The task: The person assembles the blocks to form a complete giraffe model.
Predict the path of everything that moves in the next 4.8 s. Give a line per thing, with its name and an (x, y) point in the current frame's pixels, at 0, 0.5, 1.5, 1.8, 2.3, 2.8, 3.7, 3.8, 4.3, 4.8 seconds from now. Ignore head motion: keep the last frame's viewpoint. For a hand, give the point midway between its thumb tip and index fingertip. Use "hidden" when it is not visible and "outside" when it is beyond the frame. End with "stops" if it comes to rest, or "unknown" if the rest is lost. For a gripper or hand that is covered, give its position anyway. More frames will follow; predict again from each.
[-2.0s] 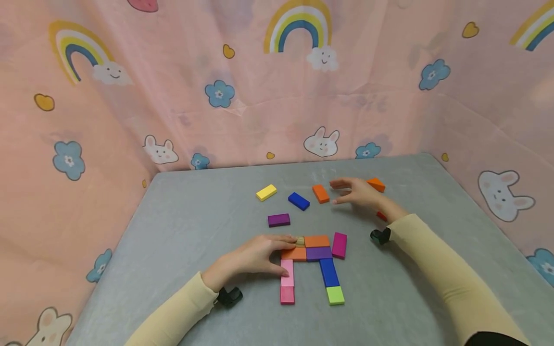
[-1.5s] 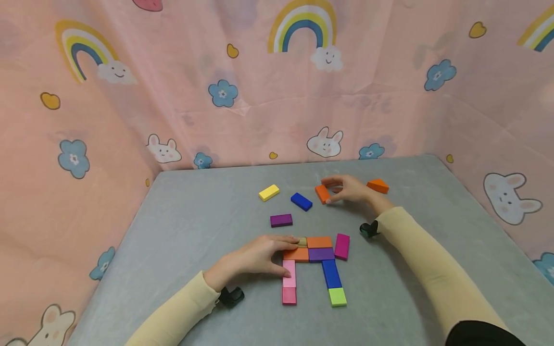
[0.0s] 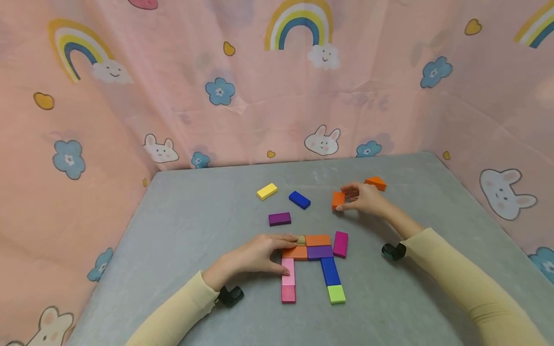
orange rectangular block: (338, 201) (346, 214) (344, 222) stops
right hand: (346, 198) (353, 212) (351, 221) (351, 221) (351, 220) (350, 221) (345, 204) (341, 202) (310, 201) (291, 211)

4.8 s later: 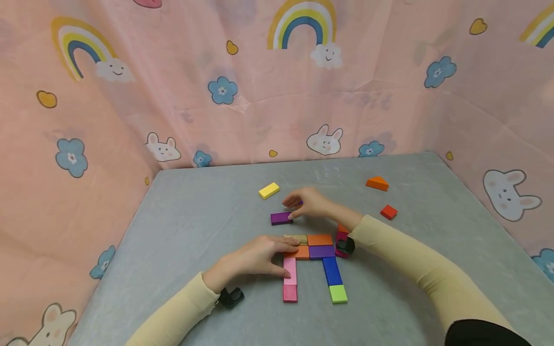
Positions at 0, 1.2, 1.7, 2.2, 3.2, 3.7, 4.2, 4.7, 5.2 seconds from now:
dark purple rectangular block: (281, 218) (292, 219) (292, 220) (292, 220) (340, 198) (345, 203) stops
right hand: (293, 210) (303, 218) (299, 217) (300, 218) (346, 198) (353, 201) stops

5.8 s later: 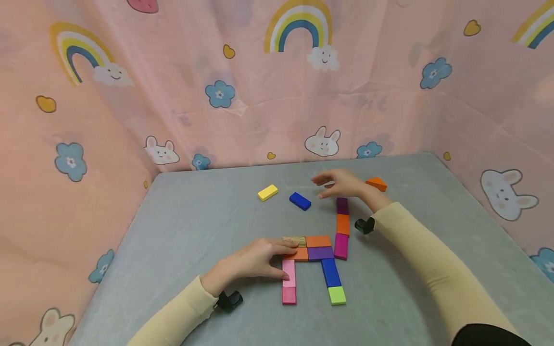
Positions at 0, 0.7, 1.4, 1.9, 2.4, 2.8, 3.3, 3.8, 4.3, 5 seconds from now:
blue rectangular block: (300, 201) (299, 200) (297, 203) (297, 203) (298, 204) (313, 188) (336, 186) (342, 189) stops
right hand: (322, 188) (309, 198) (307, 196) (304, 201) (304, 202) (320, 187) (343, 184) (348, 187) stops

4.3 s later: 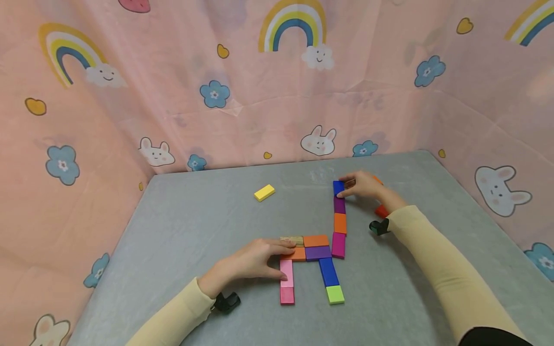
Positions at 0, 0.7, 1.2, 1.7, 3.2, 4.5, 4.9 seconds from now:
small red square block: (382, 211) (382, 211) (382, 211) (382, 211) (380, 210) (345, 174) (340, 176)
right hand: (345, 187) (346, 188) (347, 185) (380, 186) (386, 210) (353, 174) (348, 175)

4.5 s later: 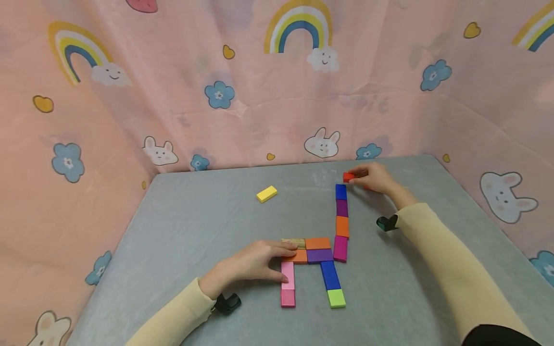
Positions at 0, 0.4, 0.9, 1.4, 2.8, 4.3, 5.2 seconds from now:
orange triangular block: hidden hidden hidden hidden (375, 185) (359, 183) (357, 184)
right hand: (356, 177) (351, 178) (351, 180) (350, 180) (385, 183) (368, 181) (367, 183)

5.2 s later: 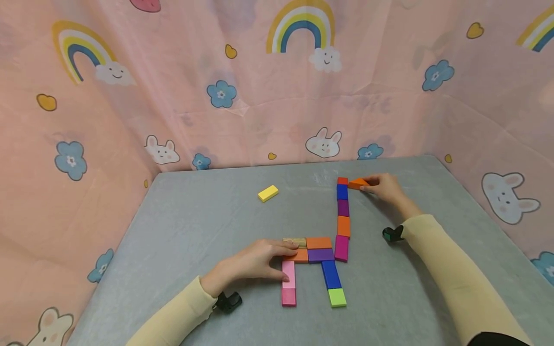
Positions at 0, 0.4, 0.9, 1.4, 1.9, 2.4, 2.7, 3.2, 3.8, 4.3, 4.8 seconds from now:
yellow rectangular block: (268, 193) (268, 193) (268, 193) (268, 193) (268, 193) (268, 193) (268, 193) (269, 192) (269, 193) (264, 204) (267, 238)
left hand: (301, 264) (302, 264) (302, 265) (302, 265) (302, 264) (298, 238) (279, 195) (275, 194) (274, 195) (269, 209) (270, 242)
right hand: (369, 183) (370, 184) (374, 179) (347, 227) stops

